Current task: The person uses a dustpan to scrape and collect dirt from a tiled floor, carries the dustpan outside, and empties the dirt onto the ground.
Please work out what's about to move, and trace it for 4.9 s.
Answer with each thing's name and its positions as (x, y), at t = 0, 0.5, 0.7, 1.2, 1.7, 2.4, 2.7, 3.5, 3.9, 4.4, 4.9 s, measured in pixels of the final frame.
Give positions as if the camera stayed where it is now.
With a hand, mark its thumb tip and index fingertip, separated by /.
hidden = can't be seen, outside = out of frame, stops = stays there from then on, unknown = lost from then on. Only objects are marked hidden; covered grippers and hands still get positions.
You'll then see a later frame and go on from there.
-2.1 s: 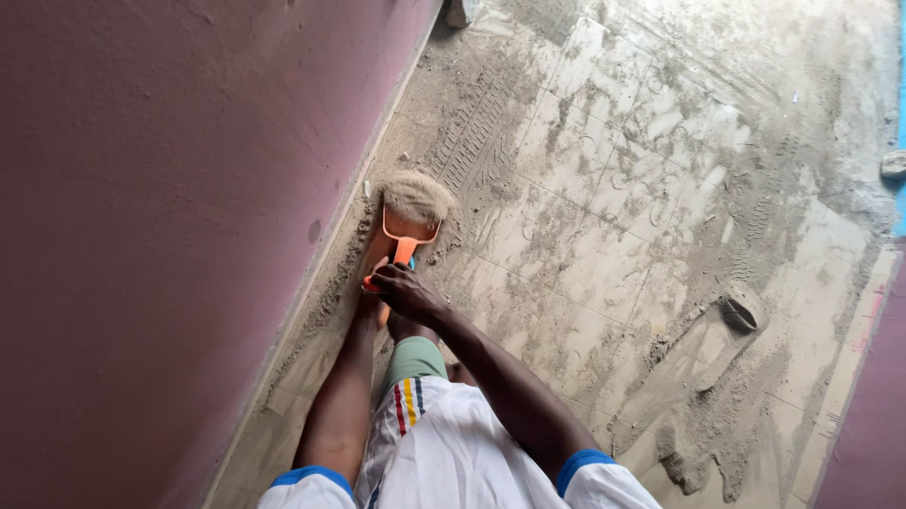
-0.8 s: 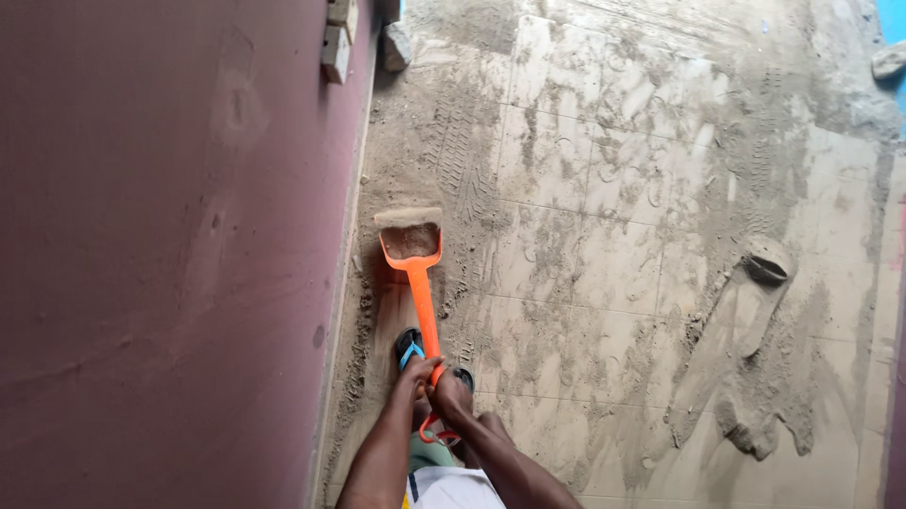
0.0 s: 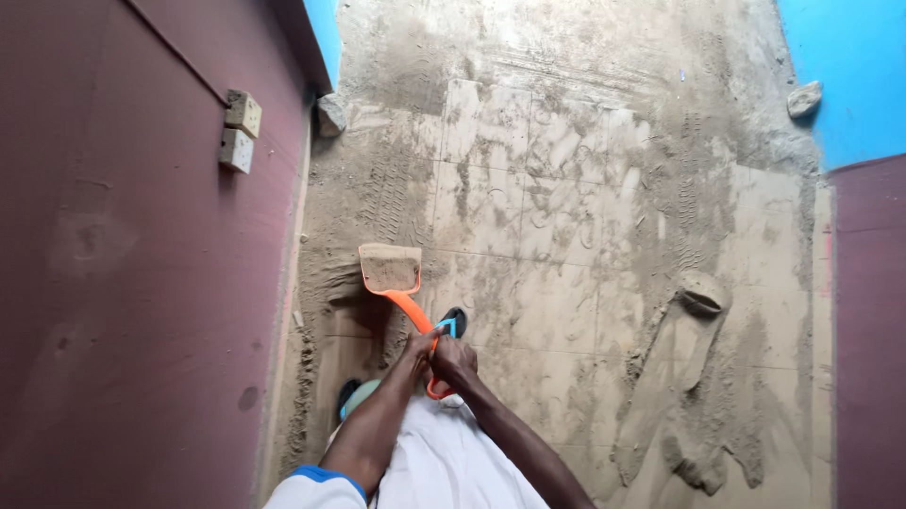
orange long-handled dustpan: (398, 293) (500, 195) (535, 144) (618, 30) outside outside outside outside outside outside outside
left hand: (445, 325)/(442, 330) (540, 231)/(539, 238) (571, 181)/(569, 188) (646, 63)/(649, 69) outside outside outside outside outside outside outside
right hand: (433, 354)/(441, 352) (529, 262)/(534, 259) (561, 202)/(566, 202) (634, 89)/(635, 93) outside outside outside outside outside outside outside

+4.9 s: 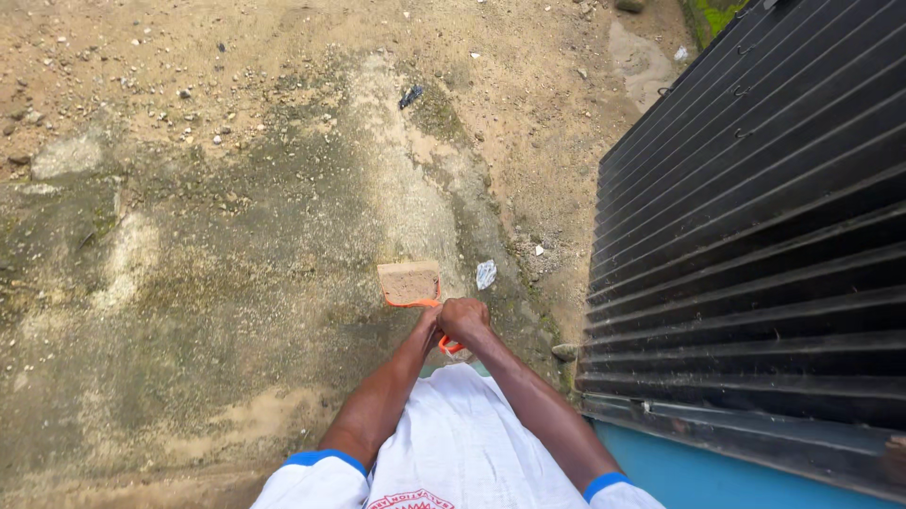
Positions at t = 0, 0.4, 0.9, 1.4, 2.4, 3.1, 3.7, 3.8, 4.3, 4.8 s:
orange long-handled dustpan: (413, 296) (441, 190) (476, 87) (512, 13) outside outside outside outside outside outside
left hand: (452, 295)/(462, 303) (470, 197)/(481, 201) (502, 93)/(507, 99) (533, 40)/(538, 44) outside outside outside outside outside outside
right hand: (445, 321)/(452, 325) (469, 207)/(472, 216) (497, 102)/(500, 110) (533, 23)/(530, 34) outside outside outside outside outside outside

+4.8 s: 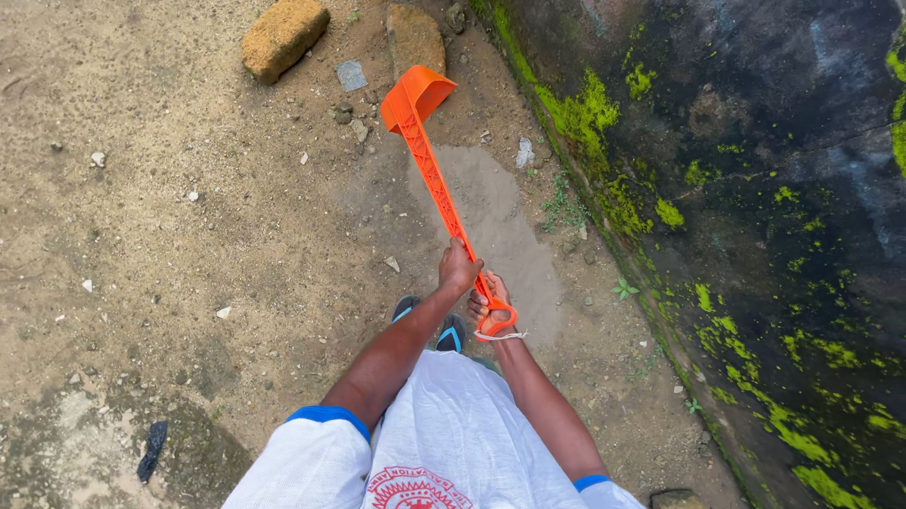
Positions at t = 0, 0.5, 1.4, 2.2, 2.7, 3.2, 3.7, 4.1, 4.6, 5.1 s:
orange long-handled dustpan: (420, 144) (376, 221) (177, 477) outside outside outside outside outside outside outside
left hand: (480, 263)/(459, 245) (447, 290)/(429, 283) (233, 436)/(222, 433) outside outside outside outside outside outside outside
right hand: (489, 270)/(480, 281) (454, 298)/(450, 310) (259, 425)/(269, 447) outside outside outside outside outside outside outside

